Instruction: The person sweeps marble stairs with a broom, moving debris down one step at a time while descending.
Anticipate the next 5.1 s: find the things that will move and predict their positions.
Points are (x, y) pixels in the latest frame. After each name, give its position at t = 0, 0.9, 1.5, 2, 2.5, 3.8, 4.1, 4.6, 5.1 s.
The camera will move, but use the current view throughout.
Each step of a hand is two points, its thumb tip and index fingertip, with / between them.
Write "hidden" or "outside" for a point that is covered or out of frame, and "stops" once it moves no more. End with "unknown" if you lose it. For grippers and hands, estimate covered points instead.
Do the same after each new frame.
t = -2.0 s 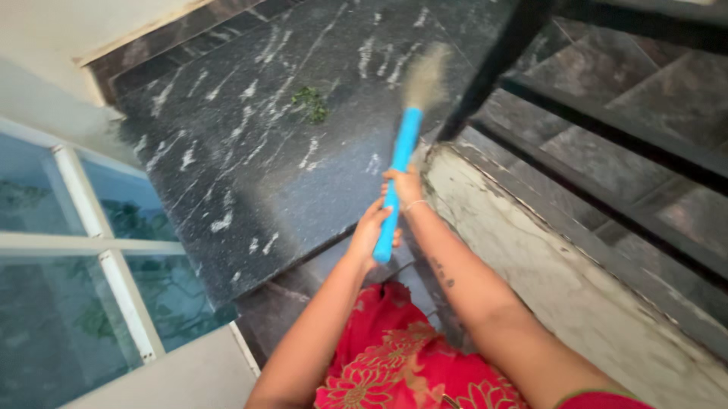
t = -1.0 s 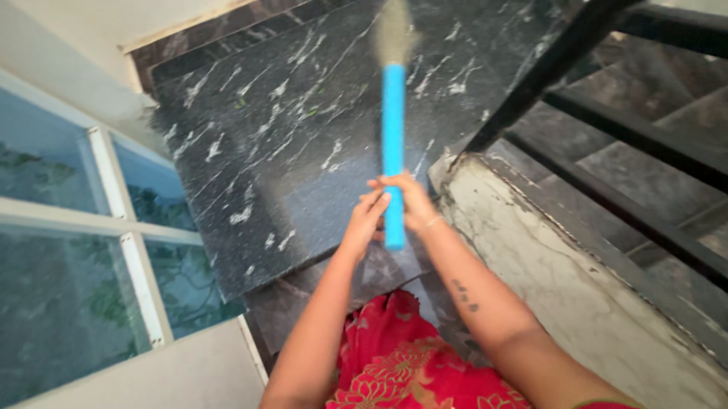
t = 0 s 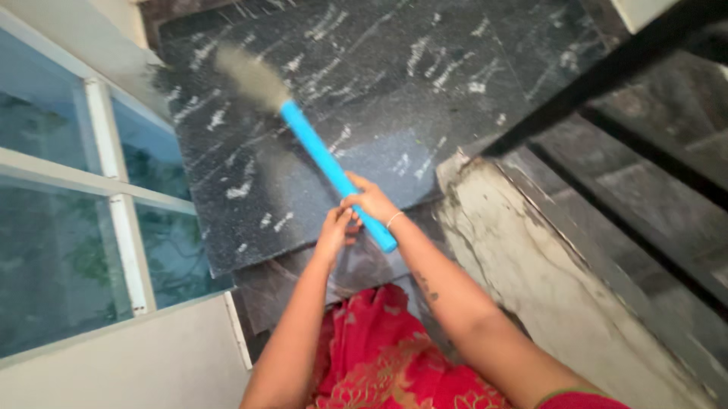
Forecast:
grass broom with blue handle: (305, 134) (282, 184) (435, 88) (415, 72) (408, 69) (315, 54) (181, 146) (194, 169) (256, 201)
left hand: (349, 211)/(351, 210) (335, 190)/(330, 179) (386, 165)/(391, 158) (368, 148)/(366, 145) (380, 141)/(370, 134) (289, 185)/(287, 174) (254, 203)/(253, 198) (247, 212)/(239, 210) (253, 245)/(264, 243)
right hand: (344, 206)/(345, 176) (344, 223)/(336, 218) (405, 136)/(409, 131) (422, 120)/(424, 116) (387, 119)/(392, 111) (323, 113)/(324, 105) (255, 186)/(247, 165) (246, 212)/(237, 207) (251, 223)/(249, 227)

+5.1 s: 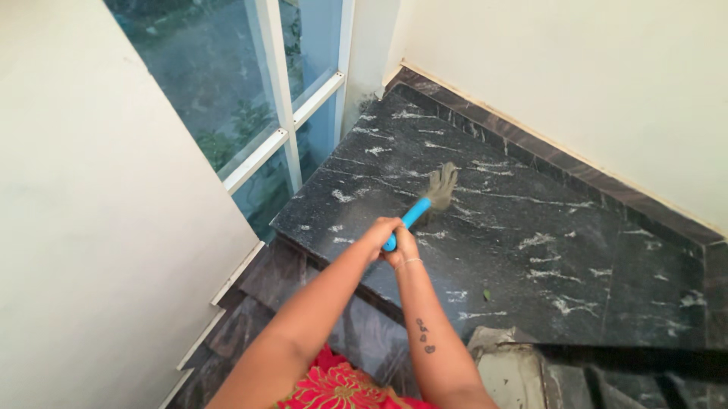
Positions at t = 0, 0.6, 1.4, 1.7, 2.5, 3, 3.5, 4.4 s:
grass broom with blue handle: (420, 208) (404, 214) (398, 262) (299, 200) (486, 267) (298, 204) (394, 258) (244, 204)
left hand: (403, 223)/(405, 229) (380, 253)/(377, 256) (358, 269)/(356, 271) (323, 246)/(320, 237) (357, 282)/(360, 271) (330, 290)/(327, 271) (365, 295)/(376, 288) (247, 244)/(248, 242)
right hand: (395, 219)/(388, 221) (380, 251)/(381, 244) (343, 313)/(365, 301) (300, 288)/(322, 264) (425, 295)/(437, 296) (324, 285)/(325, 268) (392, 309)/(376, 311) (240, 229)/(251, 220)

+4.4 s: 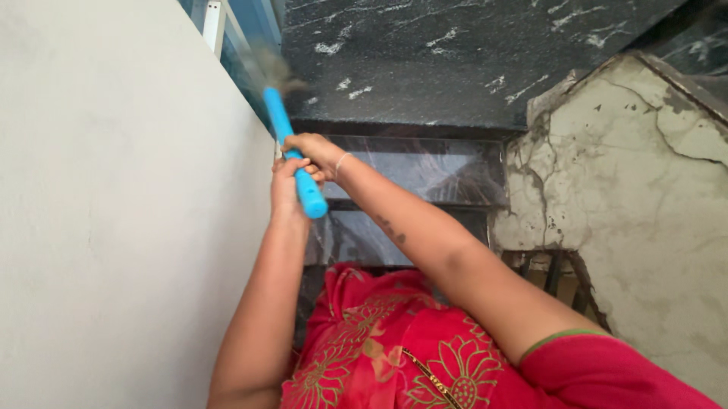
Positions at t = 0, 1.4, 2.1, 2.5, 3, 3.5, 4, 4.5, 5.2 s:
grass broom with blue handle: (280, 119) (377, 68) (511, 53) (331, 84) (482, 38) (474, 78) (379, 81) (345, 25) (458, 80)
left hand: (305, 158)/(303, 157) (413, 125)/(412, 120) (406, 143)/(409, 132) (402, 148)/(405, 133) (494, 151)/(494, 96) (468, 82)/(474, 81) (366, 109)/(375, 107) (463, 69)/(473, 67) (489, 116)/(490, 97)
right hand: (289, 147)/(290, 139) (428, 125)/(425, 127) (505, 98)/(507, 100) (394, 131)/(391, 132) (503, 81)/(496, 76) (456, 124)/(470, 85) (350, 111)/(347, 102) (351, 63)/(369, 41) (441, 88)/(446, 77)

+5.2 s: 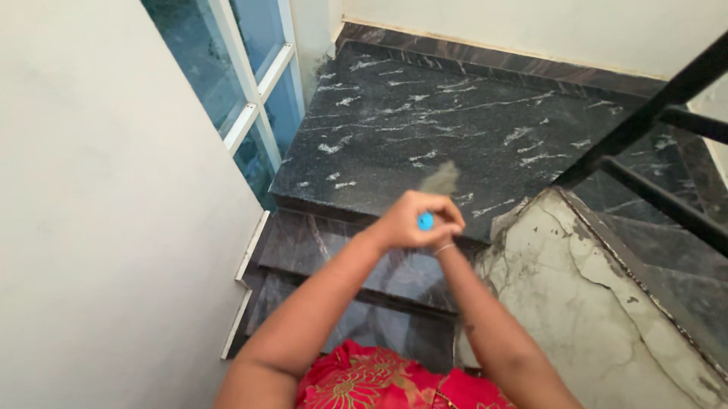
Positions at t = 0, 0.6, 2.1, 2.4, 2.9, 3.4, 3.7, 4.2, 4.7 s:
grass broom with blue handle: (433, 199) (470, 169) (476, 200) (457, 207) (357, 175) (365, 165) (438, 122) (502, 189) (383, 165)
left hand: (452, 227)/(453, 214) (476, 257)/(458, 260) (452, 221)/(438, 229) (472, 268)/(459, 272) (422, 225)/(412, 230) (450, 206)/(440, 210) (471, 219)/(468, 211) (407, 196)/(412, 193) (414, 219)/(413, 203)
right hand: (422, 203)/(426, 195) (447, 203)/(449, 201) (437, 222)/(440, 218) (432, 242)/(436, 236) (382, 218)/(369, 213) (381, 197)/(388, 205) (436, 181)/(434, 165) (469, 209)/(470, 209) (406, 217)/(399, 199)

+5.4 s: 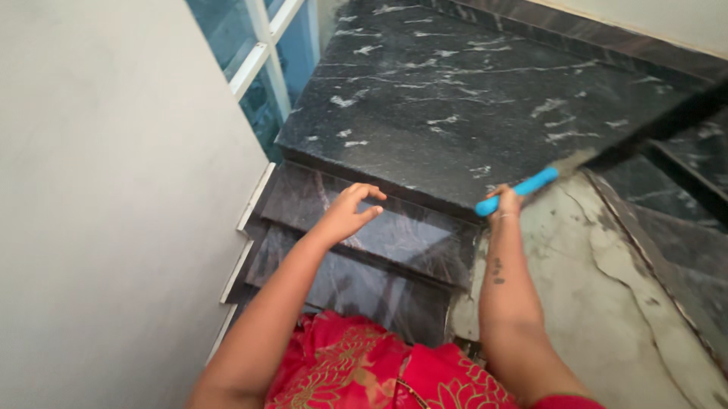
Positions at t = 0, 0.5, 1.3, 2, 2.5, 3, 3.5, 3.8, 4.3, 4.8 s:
grass broom with blue handle: (540, 180) (354, 155) (524, 164) (341, 146) (467, 173) (345, 163) (444, 133) (510, 165) (372, 164) (514, 150)
left hand: (379, 213)/(380, 199) (352, 221)/(351, 212) (388, 222)/(389, 214) (369, 209)/(372, 202) (348, 202)/(353, 199) (341, 220)/(339, 210) (382, 221)/(386, 212) (395, 232)/(398, 225) (397, 224)/(391, 211) (439, 240)/(439, 227)
right hand: (496, 182)/(497, 185) (365, 223)/(378, 194) (496, 191)/(496, 191) (373, 234)/(375, 206) (446, 213)/(449, 211) (339, 231)/(354, 215) (408, 213)/(431, 198) (467, 201)/(479, 198) (409, 227)/(400, 211) (483, 213)/(495, 197)

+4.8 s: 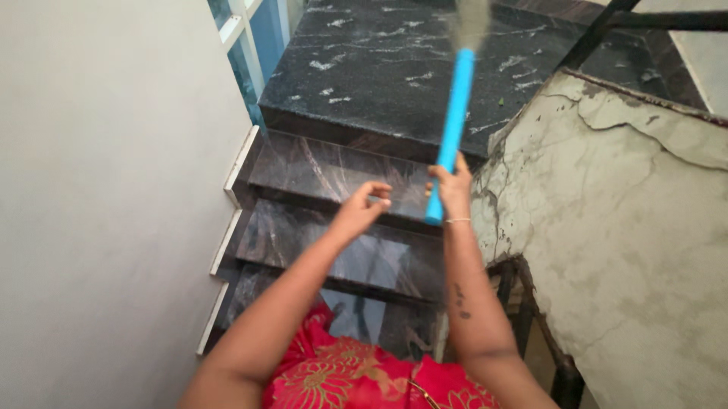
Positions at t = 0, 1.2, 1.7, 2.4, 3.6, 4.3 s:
grass broom with blue handle: (460, 97) (299, 111) (411, 187) (301, 132) (440, 165) (331, 140)
left hand: (387, 204)/(387, 190) (308, 206)/(309, 188) (317, 246)/(318, 209) (324, 197)/(341, 199) (350, 215)/(353, 198) (375, 267)/(391, 256)
right hand: (433, 170)/(446, 151) (318, 197)/(337, 172) (381, 235)/(394, 226) (314, 217)/(324, 198) (425, 197)/(426, 199) (378, 199)/(376, 183)

